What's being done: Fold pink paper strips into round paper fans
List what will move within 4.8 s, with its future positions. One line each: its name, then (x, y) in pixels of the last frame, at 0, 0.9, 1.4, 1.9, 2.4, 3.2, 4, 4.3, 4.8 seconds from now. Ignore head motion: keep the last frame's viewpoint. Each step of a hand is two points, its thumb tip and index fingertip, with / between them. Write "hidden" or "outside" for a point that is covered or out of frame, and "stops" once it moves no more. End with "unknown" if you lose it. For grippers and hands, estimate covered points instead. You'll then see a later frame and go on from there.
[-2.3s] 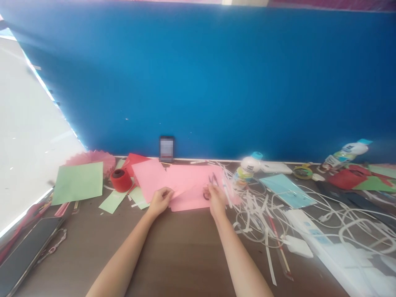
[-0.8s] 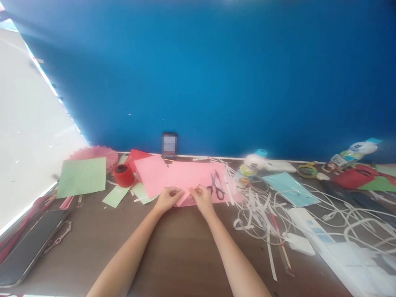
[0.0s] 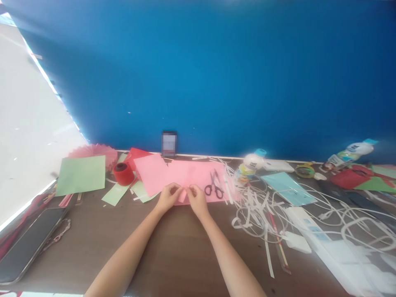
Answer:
left hand: (182, 188)/(182, 191) (167, 176)/(173, 177) (170, 180)/(171, 179) (175, 186)/(177, 184) (175, 185)/(177, 185) (176, 187)/(177, 186) (178, 189)/(179, 187) stops
right hand: (186, 188)/(187, 193) (181, 193)/(180, 200) (191, 188)/(190, 191) (193, 189)/(193, 186) (193, 187)/(193, 187) (192, 188)/(193, 184) (192, 188)/(192, 188) (187, 192)/(187, 189) (188, 188)/(188, 188)

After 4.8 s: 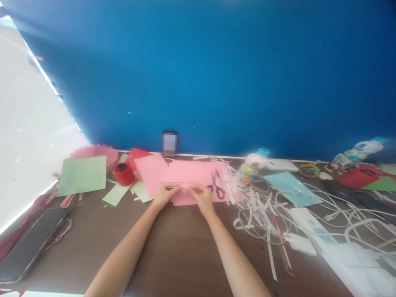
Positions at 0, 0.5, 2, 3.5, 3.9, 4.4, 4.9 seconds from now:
left hand: (181, 189)/(181, 187) (181, 189)/(180, 186) (176, 182)/(176, 177) (162, 174)/(165, 173) (168, 177)/(170, 173) (173, 182)/(171, 178) (173, 182)/(172, 180)

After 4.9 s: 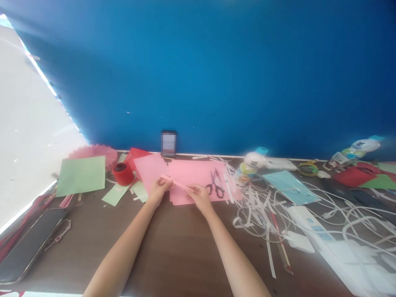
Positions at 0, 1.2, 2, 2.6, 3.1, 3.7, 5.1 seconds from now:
left hand: (172, 181)/(171, 179) (175, 185)/(175, 182) (175, 184)/(175, 185) (178, 188)/(178, 183) (177, 185)/(178, 186) (176, 183)/(175, 180) (177, 183)/(178, 181)
right hand: (186, 189)/(186, 188) (193, 187)/(193, 185) (193, 186)/(192, 186) (192, 187)/(191, 186) (192, 186)/(190, 188) (188, 190)/(186, 190) (184, 194)/(179, 196)

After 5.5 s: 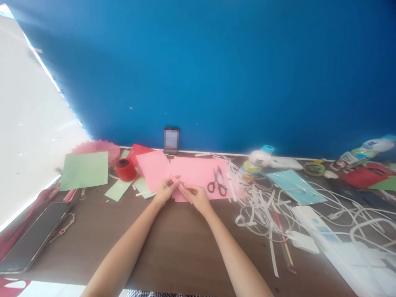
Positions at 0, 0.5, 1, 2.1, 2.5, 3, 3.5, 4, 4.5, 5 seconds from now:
pink paper strip: (182, 189) (181, 187) (184, 186) (190, 191) (190, 190) (189, 186) (189, 185) (186, 182) (184, 208) (184, 206)
left hand: (179, 181)/(180, 177) (175, 176)/(179, 179) (176, 182)/(176, 182) (183, 191)/(182, 193) (185, 190)/(185, 194) (180, 185)/(180, 186) (180, 185)/(180, 186) (173, 175)/(175, 177) (187, 189)/(184, 176) (193, 197)/(195, 193)
right hand: (183, 190)/(181, 190) (184, 189)/(185, 192) (195, 185)/(195, 187) (196, 185)/(197, 187) (196, 183)/(196, 187) (204, 180)/(203, 185) (205, 179)/(204, 186) (197, 184)/(198, 189) (192, 185)/(191, 188) (192, 185)/(192, 191)

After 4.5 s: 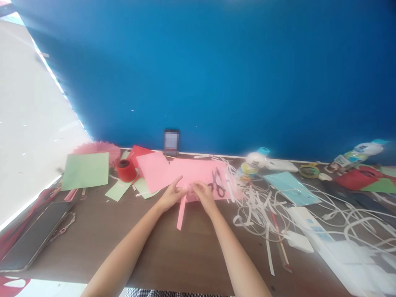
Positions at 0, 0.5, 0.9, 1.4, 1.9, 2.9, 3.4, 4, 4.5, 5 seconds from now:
pink paper strip: (183, 208) (183, 207) (185, 203) (186, 193) (183, 187) stops
left hand: (186, 189)/(183, 177) (192, 197)/(193, 193) (191, 198)/(192, 199) (188, 196)/(188, 198) (177, 182)/(176, 178) (176, 179)/(180, 180) (179, 182)/(184, 182) (182, 186)/(183, 186) stops

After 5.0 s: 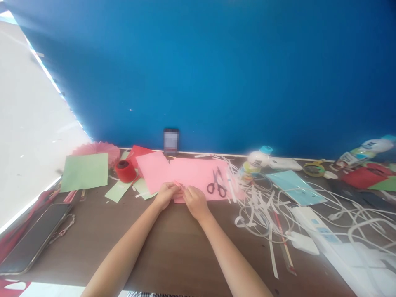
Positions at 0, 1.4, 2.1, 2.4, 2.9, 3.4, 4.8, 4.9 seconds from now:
left hand: (182, 187)/(184, 186) (179, 181)/(182, 182) (179, 183)/(183, 181) (178, 181)/(182, 180) (173, 177)/(178, 179) (183, 189)/(184, 182) (177, 182)/(175, 180) (177, 182)/(175, 180)

